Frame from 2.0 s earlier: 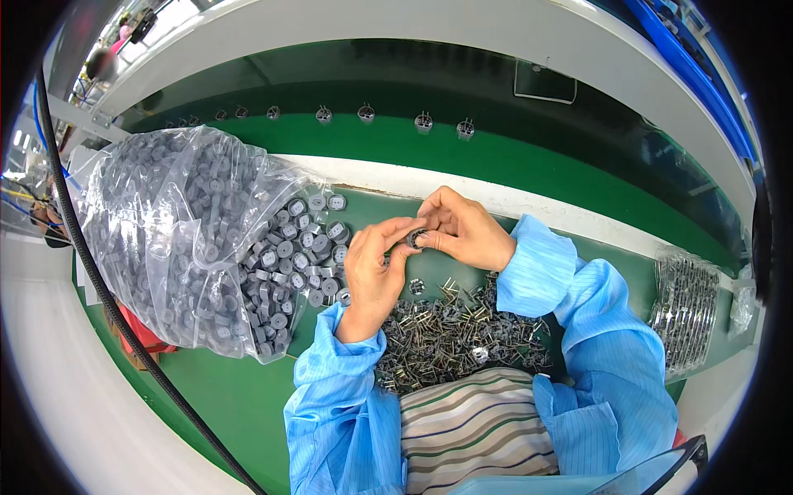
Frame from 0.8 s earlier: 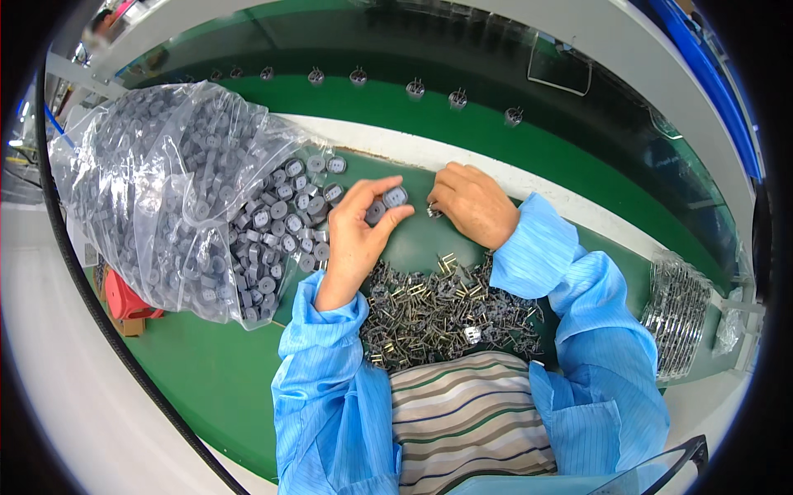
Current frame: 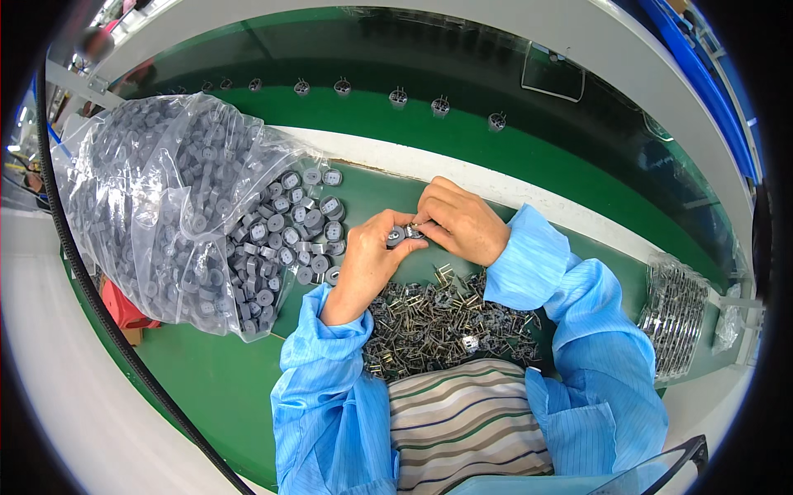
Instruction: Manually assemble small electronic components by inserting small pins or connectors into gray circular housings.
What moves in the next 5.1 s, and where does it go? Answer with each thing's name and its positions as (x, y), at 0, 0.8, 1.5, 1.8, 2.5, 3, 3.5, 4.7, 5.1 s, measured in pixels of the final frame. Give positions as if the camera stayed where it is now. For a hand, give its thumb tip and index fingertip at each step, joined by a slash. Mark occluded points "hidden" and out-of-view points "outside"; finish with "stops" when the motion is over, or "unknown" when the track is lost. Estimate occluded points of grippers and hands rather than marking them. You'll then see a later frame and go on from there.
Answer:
gray round housing: (411, 231) (448, 181) (495, 117) stops
gray round housing: (394, 236) (377, 212) (372, 219) (369, 208) (397, 216) (403, 227) (412, 226) (508, 124) (491, 119)
black connector with metal pins: hidden hidden (437, 226) (444, 219) (424, 225) (418, 230) (418, 227) hidden hidden
left hand: (426, 245)/(412, 220) (385, 213)/(386, 187) (386, 214)/(387, 190) (374, 215)/(381, 183) (410, 228)/(409, 200) (421, 242)/(405, 213) (416, 236)/(405, 212) (340, 209)/(322, 187) (344, 204)/(329, 184)
right hand: (424, 230)/(423, 218) (484, 155)/(474, 141) (439, 220)/(451, 215) (448, 212)/(461, 206) (427, 222)/(424, 214) (422, 233)/(427, 224) (425, 225)/(430, 215) (507, 121)/(506, 114) (421, 231)/(415, 220)

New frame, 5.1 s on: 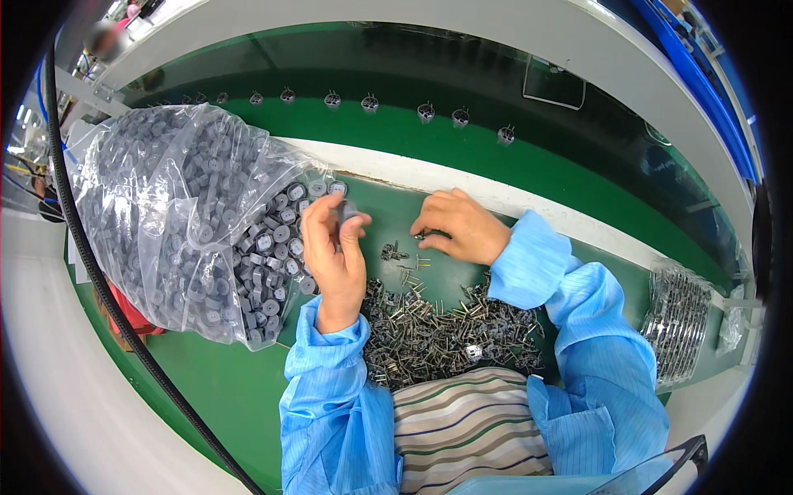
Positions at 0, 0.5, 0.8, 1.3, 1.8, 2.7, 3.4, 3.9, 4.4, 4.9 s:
gray round housing: (348, 210) (398, 226) (405, 231) (404, 231) (415, 240) (508, 138) (442, 124) stops
gray round housing: hidden (376, 237) (386, 240) (383, 241) (395, 246) (357, 221) (379, 225) (380, 223) (409, 240) (413, 247)
black connector with metal pins: (421, 234) (431, 216) (427, 210) (437, 220) (418, 236) hidden hidden hidden hidden hidden
black connector with metal pins: hidden hidden hidden hidden hidden hidden (438, 218) (443, 220) (416, 236) (418, 241)
left hand: (352, 215)/(336, 194) (406, 236)/(394, 210) (414, 241)/(403, 217) (413, 241)/(403, 217) (424, 248)/(414, 225) (361, 209)/(383, 193) (400, 229)/(389, 198) (402, 232)/(392, 196) (417, 243)/(419, 221) (419, 249)/(423, 227)
right hand: (427, 241)/(421, 230) (444, 213)/(439, 206) (436, 220)/(437, 213) (443, 214)/(441, 208) (427, 236)/(439, 226) (517, 134)/(519, 126) (445, 219)/(458, 211) (447, 219)/(441, 212) (427, 235)/(433, 226) (431, 247)/(433, 235)

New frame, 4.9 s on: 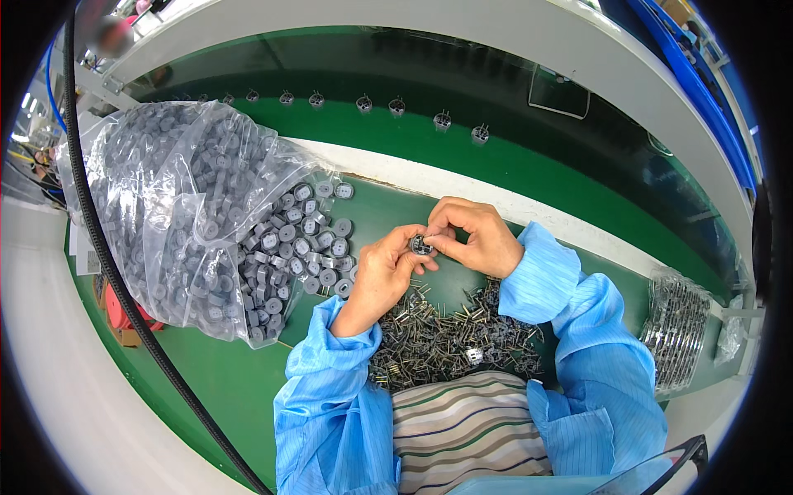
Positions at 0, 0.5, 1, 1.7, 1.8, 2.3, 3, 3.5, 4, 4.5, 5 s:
gray round housing: (420, 246) (424, 238) (526, 140) (493, 133) stops
gray round housing: hidden hidden hidden (322, 201) (331, 199) (388, 216) (414, 219) (422, 225) (425, 236) (433, 228) (464, 174)
gray round housing: hidden hidden hidden hidden hidden (383, 220) (391, 230) (401, 235) (409, 242) (401, 228) (391, 212)
black connector with metal pins: hidden hidden hidden hidden hidden (450, 244) (445, 218) (431, 232) (428, 235) (433, 230) hidden
left hand: (421, 252)/(426, 230) (427, 249)/(425, 220) (355, 204)/(349, 175) (360, 197)/(352, 171) (377, 199)/(366, 173) (407, 214)/(400, 191) (415, 233)/(408, 205) (426, 241)/(419, 217) (433, 247)/(427, 225) (428, 239)/(429, 221) (384, 204)/(404, 192)
right hand: (434, 250)/(436, 238) (430, 238)/(435, 223) (536, 135)/(536, 129) (433, 287)/(416, 275) (432, 291)/(416, 278) (463, 238)/(463, 233) (458, 227)/(460, 217) (434, 233)/(437, 225) (436, 237)/(442, 225) (436, 225)/(430, 213) (492, 156)/(492, 144)

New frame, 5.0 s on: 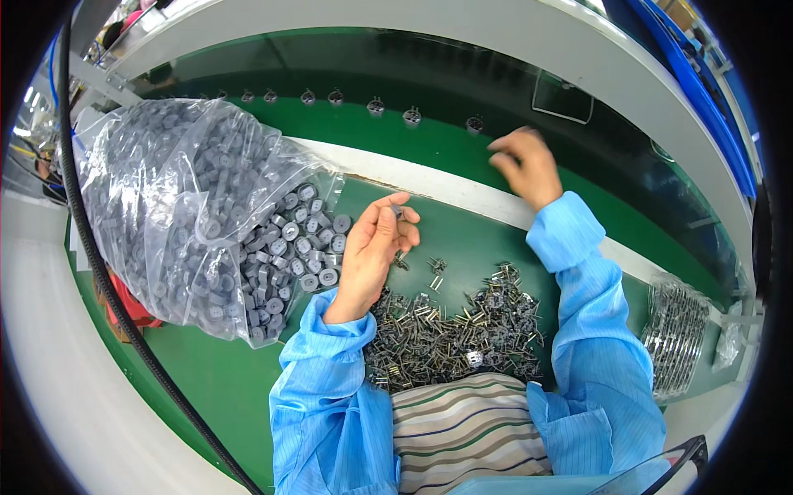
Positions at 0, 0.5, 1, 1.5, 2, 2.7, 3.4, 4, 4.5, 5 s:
gray round housing: (470, 180) (498, 133) stops
gray round housing: (395, 214) (390, 221) (391, 209) (405, 211) (426, 220) (437, 221) (447, 224) (524, 143) (519, 135) (519, 135)
black connector with metal pins: (437, 265) (439, 220) (434, 224) (441, 227) (437, 224) (438, 232) (444, 231) hidden hidden hidden
black connector with metal pins: hidden hidden hidden hidden hidden hidden hidden hidden (426, 290) (429, 246)
left hand: (388, 206)/(409, 195) (378, 202)/(406, 198) (404, 224)/(403, 195) (415, 229)/(411, 203) (419, 242)/(418, 210) (422, 244)/(419, 214) (432, 246)/(432, 237) (413, 246)/(418, 218) (349, 226)/(341, 206) (353, 242)/(333, 220)
right hand: (497, 160)/(496, 148) (444, 233)/(449, 225) (449, 243)/(450, 229) (454, 231)/(448, 224) (442, 224)/(441, 218) (440, 233)/(445, 226) (441, 243)/(447, 229) (534, 136)/(538, 126) (439, 301)/(433, 291) (437, 250)/(443, 241)

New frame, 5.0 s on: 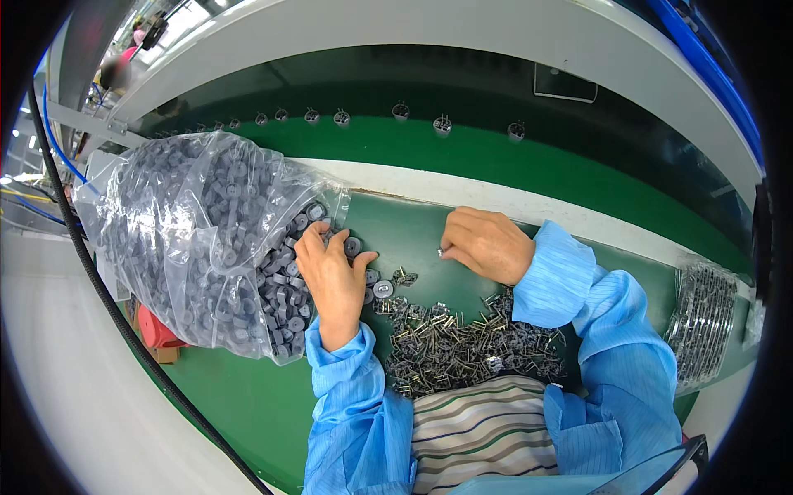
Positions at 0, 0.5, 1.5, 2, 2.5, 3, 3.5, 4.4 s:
gray round housing: (352, 246) (419, 248) (432, 275) (429, 279) (432, 271) (436, 274) (432, 272) (501, 149)
gray round housing: hidden (395, 242) (421, 288) (419, 290) (415, 269) (420, 272) (419, 271) (376, 244)
black connector with metal pins: (442, 252) (440, 248) (438, 273) (436, 278) (444, 264) (442, 266) (440, 266) hidden
left hand: (367, 255)/(345, 236) (403, 254)/(391, 228) (426, 248)/(435, 267) (423, 247)/(427, 273) (441, 258)/(442, 241) (447, 277)/(448, 254) (448, 275)/(446, 252) (398, 239)/(396, 224)
right hand: (451, 256)/(456, 246) (441, 245)/(444, 240) (446, 272)/(445, 260) (448, 280)/(445, 268) (446, 261)/(450, 253) (447, 261)/(452, 251) (448, 264)/(452, 254) (503, 147)/(503, 138)

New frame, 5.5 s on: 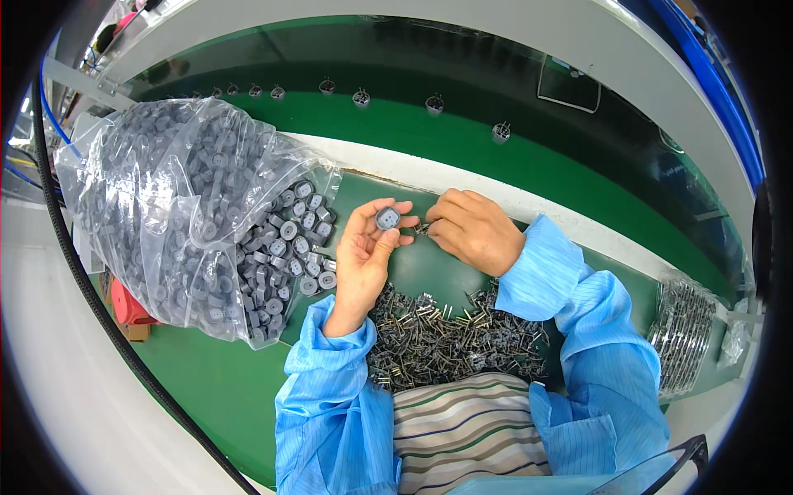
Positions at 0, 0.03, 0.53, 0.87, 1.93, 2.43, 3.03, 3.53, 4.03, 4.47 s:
gray round housing: (387, 219) (389, 219) (408, 233) (413, 235) (460, 170) (505, 131) stops
gray round housing: hidden hidden hidden hidden hidden hidden (402, 221) (416, 238) (420, 242) (419, 245)
black connector with metal pins: (423, 229) (422, 230) (441, 215) (437, 230) hidden hidden hidden hidden hidden hidden
black connector with metal pins: hidden hidden (426, 271) (426, 271) (426, 271) (426, 271) (434, 234) (432, 237) (423, 240) (420, 244)
left hand: (397, 226)/(394, 197) (398, 226)/(396, 199) (413, 243)/(412, 216) (413, 244)/(418, 219) (395, 231)/(383, 207) (350, 225)/(344, 206) (406, 231)/(408, 198) (416, 244)/(423, 218) (422, 253)/(417, 226) (420, 252)/(417, 232)
right hand: (440, 239)/(442, 231) (439, 239)/(441, 231) (451, 230)/(452, 219) (442, 227)/(443, 218) (465, 166)/(464, 157) (450, 224)/(444, 205) (436, 233)/(439, 225) (436, 230)/(442, 223) (431, 238)/(444, 232) (431, 244)/(444, 234)

